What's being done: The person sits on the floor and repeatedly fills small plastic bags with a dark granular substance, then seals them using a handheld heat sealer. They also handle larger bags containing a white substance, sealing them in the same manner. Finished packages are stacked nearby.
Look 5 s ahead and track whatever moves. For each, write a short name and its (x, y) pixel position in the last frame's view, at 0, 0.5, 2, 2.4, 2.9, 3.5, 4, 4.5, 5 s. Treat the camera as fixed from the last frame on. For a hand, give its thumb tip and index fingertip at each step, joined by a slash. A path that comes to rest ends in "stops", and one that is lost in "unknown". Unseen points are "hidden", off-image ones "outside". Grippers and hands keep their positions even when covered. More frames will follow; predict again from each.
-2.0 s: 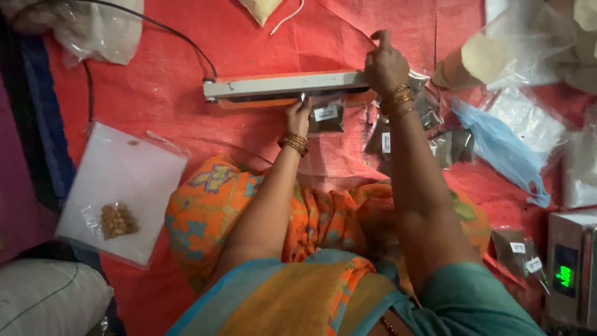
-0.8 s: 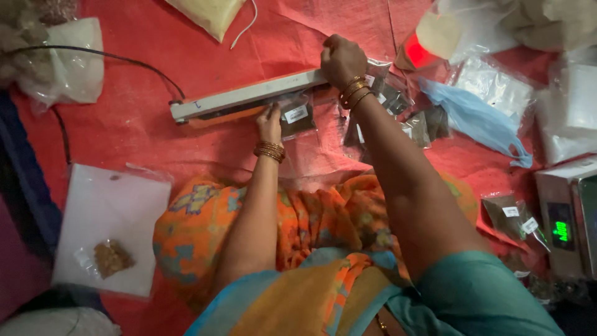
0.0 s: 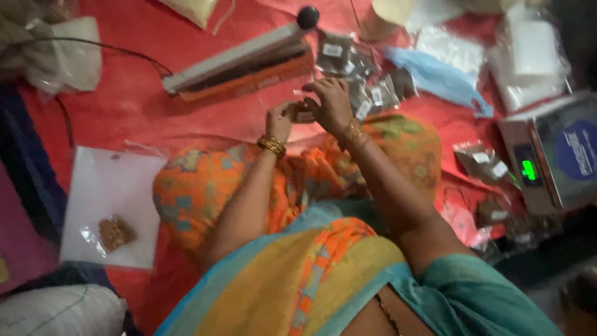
small labelled packet of dark granules: (303, 111) (336, 124) (368, 101) (368, 101) (368, 101) (368, 101) (368, 101) hidden hidden
small labelled packet of dark granules: (472, 157) (472, 157) (472, 157) (472, 157) (472, 157) (523, 171) (486, 124) (353, 141) (346, 138)
left hand: (296, 106)/(303, 105) (280, 131)/(285, 129) outside outside outside outside outside (345, 150)/(341, 122) (321, 131)/(321, 123)
right hand: (309, 102)/(306, 89) (362, 130)/(361, 133) (508, 214)/(510, 209) (474, 193)/(480, 193) (487, 177)/(482, 179) (544, 164)/(551, 166) (522, 114)/(534, 106) (365, 152)/(361, 130) (364, 135)/(362, 120)

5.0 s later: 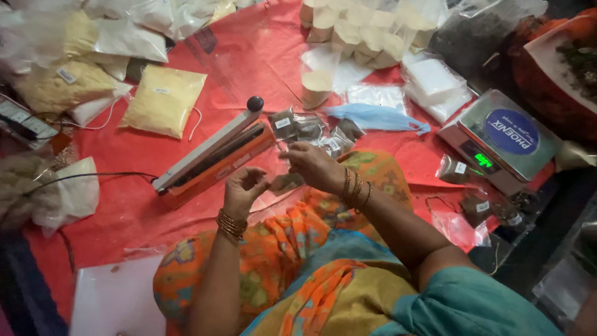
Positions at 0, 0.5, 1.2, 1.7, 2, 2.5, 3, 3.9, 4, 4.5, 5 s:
orange and grey heat sealer: (215, 153) (215, 153) (215, 153) (215, 153) (215, 153) (215, 153) (202, 149) (212, 163) (211, 162) (213, 162) (222, 157)
small labelled packet of dark granules: (285, 180) (279, 182) (270, 184) (260, 171) (268, 166) (264, 170) (257, 172) (255, 174) (254, 174) (253, 176) (260, 161)
left hand: (266, 183)/(264, 177) (270, 182)/(273, 170) (249, 171)/(254, 172) (239, 162)/(243, 163) (251, 163)/(256, 162) (245, 164)/(252, 172) (233, 165)/(242, 171) (231, 164)/(236, 165) (232, 164)/(237, 164) (235, 160)/(239, 161) (249, 153)/(249, 151)
right hand: (290, 171)/(281, 160) (282, 167)/(288, 164) (279, 161)/(280, 161) (265, 152)/(262, 153) (271, 139)/(267, 140) (262, 143)/(262, 146) (248, 103)/(246, 94) (248, 115)/(250, 116) (248, 115)/(250, 115) (251, 115)/(254, 105) (280, 150)/(273, 129)

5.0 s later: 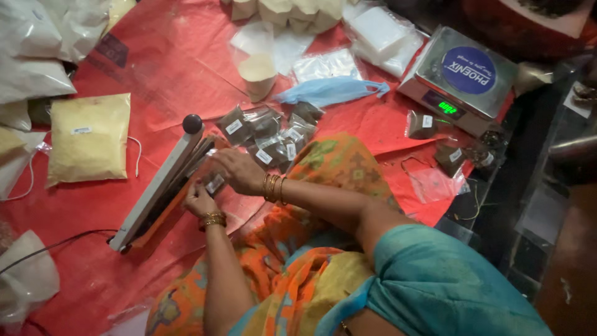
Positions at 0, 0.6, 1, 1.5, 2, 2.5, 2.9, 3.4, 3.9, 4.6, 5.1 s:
small labelled packet of dark granules: (214, 181) (233, 206) (250, 183) (246, 156) stops
small labelled packet of dark granules: (423, 124) (423, 124) (423, 124) (423, 124) (423, 124) (424, 128) (408, 121) (306, 240) (277, 267) (260, 244) (220, 211)
left hand: (197, 179)/(198, 175) (218, 209)/(221, 207) (224, 223)/(228, 220) (236, 231)/(239, 229) (246, 242)/(243, 239) (246, 242)/(245, 240) (262, 231)/(255, 224) (311, 257)/(291, 221) (289, 265)/(281, 249) (247, 248)/(244, 232) (221, 218)/(205, 209)
right hand: (226, 172)/(211, 154) (250, 198)/(249, 197) (260, 183)/(258, 182) (345, 138)/(343, 138) (424, 150)/(430, 138) (437, 119)/(436, 118) (411, 110)/(412, 108) (319, 246)/(309, 244) (291, 277)/(272, 255) (263, 223)/(261, 225) (228, 181)/(228, 184)

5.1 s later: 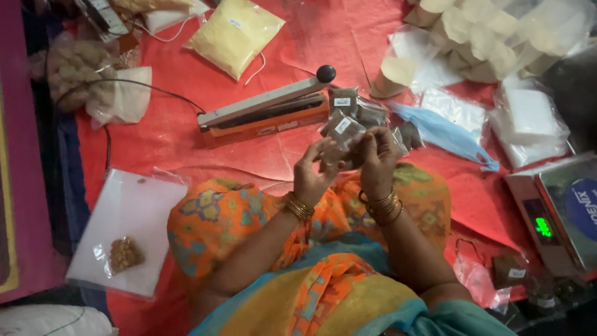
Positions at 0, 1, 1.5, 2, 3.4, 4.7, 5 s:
orange and grey heat sealer: (266, 110) (266, 110) (266, 110) (262, 119) (282, 113) stops
small labelled packet of dark granules: (341, 153) (300, 141) (299, 136) (296, 137) (312, 131) (340, 189) (361, 178)
left hand: (336, 159)/(330, 143) (284, 129)/(290, 132) (280, 122)/(285, 133) (278, 122)/(283, 133) (299, 123)/(301, 122) (329, 178)/(330, 177) (333, 171)/(334, 161)
right hand: (369, 135)/(365, 137) (313, 112)/(314, 113) (341, 65)/(339, 56) (313, 76)/(315, 60) (342, 139)/(345, 118) (362, 183)/(360, 178) (375, 167)/(373, 164)

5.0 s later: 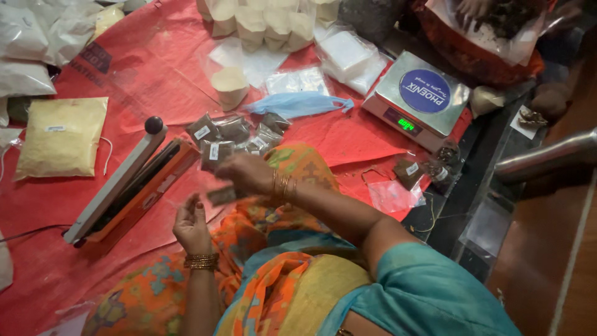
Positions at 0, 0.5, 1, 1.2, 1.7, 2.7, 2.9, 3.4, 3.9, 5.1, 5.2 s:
small labelled packet of dark granules: (408, 171) (408, 171) (408, 171) (408, 171) (408, 171) (338, 132) (263, 181) (198, 219) (188, 197) (182, 192) (183, 193)
left hand: (199, 204)/(196, 195) (233, 204)/(236, 196) (300, 224)/(298, 191) (307, 225)/(302, 189) (305, 232)/(299, 197) (304, 210)/(278, 176) (281, 205)/(243, 179) (215, 217)/(205, 206) (170, 192)/(173, 188) (168, 187)/(170, 186) (170, 193)/(171, 191)
right hand: (224, 179)/(221, 178) (297, 96)/(292, 83) (316, 140)/(317, 116) (300, 161)/(300, 141) (376, 162)/(374, 156) (349, 128)/(342, 125) (280, 179)/(275, 175) (209, 209)/(199, 190) (191, 179)/(191, 179) (186, 161)/(187, 161) (186, 166)/(186, 165)

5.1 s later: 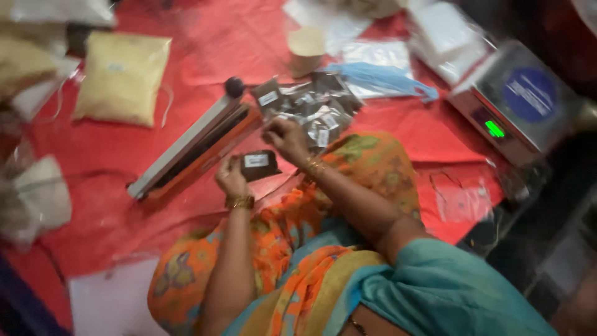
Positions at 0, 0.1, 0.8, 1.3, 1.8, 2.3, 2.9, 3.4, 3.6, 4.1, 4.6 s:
small labelled packet of dark granules: (257, 161) (253, 162) (234, 152) (231, 153) (232, 153) (231, 153) (235, 150) (254, 179) (264, 191) (309, 120) hidden
left hand: (239, 154)/(241, 153) (237, 159)/(237, 157) (217, 152)/(226, 156) (216, 154)/(221, 154) (216, 154)/(219, 153) (216, 153)/(219, 153) (224, 147)/(230, 147) (249, 166)/(251, 162) (251, 174)/(254, 170) (265, 193)/(263, 189) (283, 207)/(280, 206)
right hand: (267, 132)/(267, 132) (261, 137)/(261, 136) (255, 85)/(251, 78) (229, 93)/(222, 80) (227, 96)/(226, 96) (226, 98)/(226, 96) (264, 135)/(258, 110) (259, 166)/(257, 160) (267, 175)/(265, 171) (345, 113)/(340, 115) (443, 199)/(445, 197)

